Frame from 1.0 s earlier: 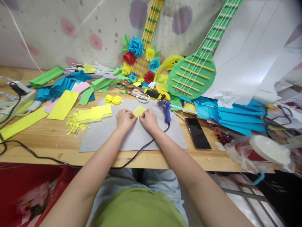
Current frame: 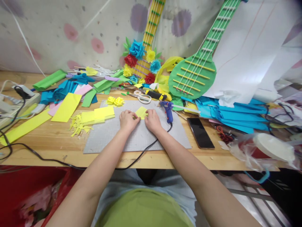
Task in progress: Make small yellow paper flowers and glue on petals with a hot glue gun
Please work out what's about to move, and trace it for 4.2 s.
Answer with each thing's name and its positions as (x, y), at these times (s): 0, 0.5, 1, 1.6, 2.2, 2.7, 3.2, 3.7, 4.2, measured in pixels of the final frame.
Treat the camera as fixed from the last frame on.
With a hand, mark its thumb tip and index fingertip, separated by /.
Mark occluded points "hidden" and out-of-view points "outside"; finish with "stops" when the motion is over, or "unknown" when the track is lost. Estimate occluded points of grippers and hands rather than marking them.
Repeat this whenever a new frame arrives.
left hand: (140, 117)/(137, 118) (132, 119)/(135, 112) (132, 119)/(137, 113) (134, 121)/(139, 111) (138, 121)/(139, 121) (139, 118)/(138, 119) stops
right hand: (147, 117)/(146, 113) (147, 116)/(146, 112) (147, 119)/(143, 120) (140, 119)/(141, 119) (147, 117)/(142, 118) (141, 120)/(142, 120) stops

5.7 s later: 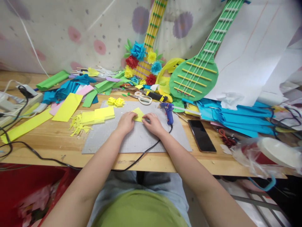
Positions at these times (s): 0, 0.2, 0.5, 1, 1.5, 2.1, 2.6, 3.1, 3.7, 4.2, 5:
left hand: (132, 120)/(138, 117) (135, 118)/(137, 117) (138, 119)/(137, 115) (136, 120)/(135, 115) (137, 120)/(135, 115) (139, 120)/(139, 119) (137, 120)/(138, 119) (137, 119)/(138, 119) (137, 119)/(137, 119) (139, 119)/(138, 119) (141, 118)/(139, 118)
right hand: (143, 120)/(142, 119) (145, 120)/(143, 117) (141, 122)/(139, 119) (142, 121)/(141, 119) (141, 121)/(139, 118) (144, 120)/(140, 117) (143, 121)/(142, 121) (143, 117)/(143, 119) (142, 117)/(144, 119) (142, 117)/(144, 118) (146, 118)/(145, 113)

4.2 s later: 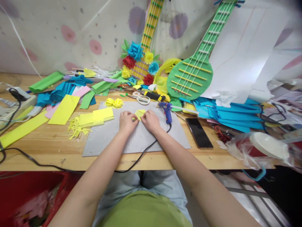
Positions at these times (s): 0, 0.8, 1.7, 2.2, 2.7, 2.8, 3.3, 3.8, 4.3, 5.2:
left hand: (138, 119)/(137, 119) (140, 118)/(138, 118) (133, 117)/(138, 116) (137, 121)/(141, 111) (135, 118)/(138, 113) (135, 118)/(139, 113) (136, 120)/(139, 113) (138, 119)/(138, 110) (137, 118)/(136, 110) (138, 119)/(138, 118)
right hand: (141, 117)/(143, 118) (145, 117)/(144, 113) (147, 118)/(145, 110) (145, 120)/(141, 113) (142, 120)/(140, 117) (143, 120)/(140, 116) (148, 120)/(143, 115) (141, 120)/(142, 122) (141, 121)/(142, 122) (141, 121)/(140, 120)

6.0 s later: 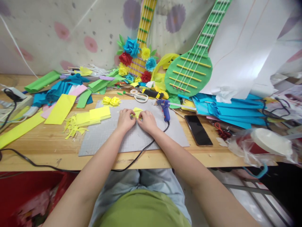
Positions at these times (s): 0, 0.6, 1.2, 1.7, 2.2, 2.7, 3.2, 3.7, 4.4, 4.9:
left hand: (135, 118)/(135, 115) (130, 117)/(133, 116) (128, 115)/(134, 109) (131, 117)/(135, 115) stops

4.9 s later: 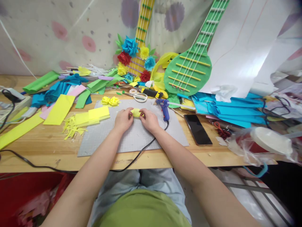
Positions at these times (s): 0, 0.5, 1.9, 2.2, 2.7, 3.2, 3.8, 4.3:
left hand: (132, 116)/(134, 109) (132, 117)/(134, 109) (133, 116)/(132, 112) (134, 116)/(135, 116) (133, 116)/(135, 116) (129, 117)/(135, 116) (136, 109)/(136, 105) (139, 113)/(141, 110)
right hand: (142, 117)/(139, 113) (143, 117)/(140, 112) (142, 116)/(141, 114) (141, 116)/(140, 114) (142, 116)/(140, 113) (144, 117)/(140, 113) (147, 114)/(145, 111) (149, 114)/(147, 110)

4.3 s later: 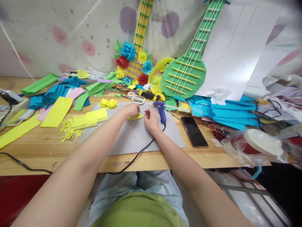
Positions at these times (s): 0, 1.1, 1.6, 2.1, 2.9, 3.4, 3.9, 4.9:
left hand: (136, 115)/(139, 112) (130, 119)/(133, 115) (132, 120)/(134, 116) (132, 118)/(131, 112) (133, 118)/(134, 119) (134, 118)/(134, 118) (130, 117)/(133, 116) (133, 119)/(135, 118)
right hand: (147, 116)/(144, 112) (143, 119)/(139, 115) (143, 119)/(140, 116) (142, 118)/(141, 114) (141, 118)/(139, 117) stops

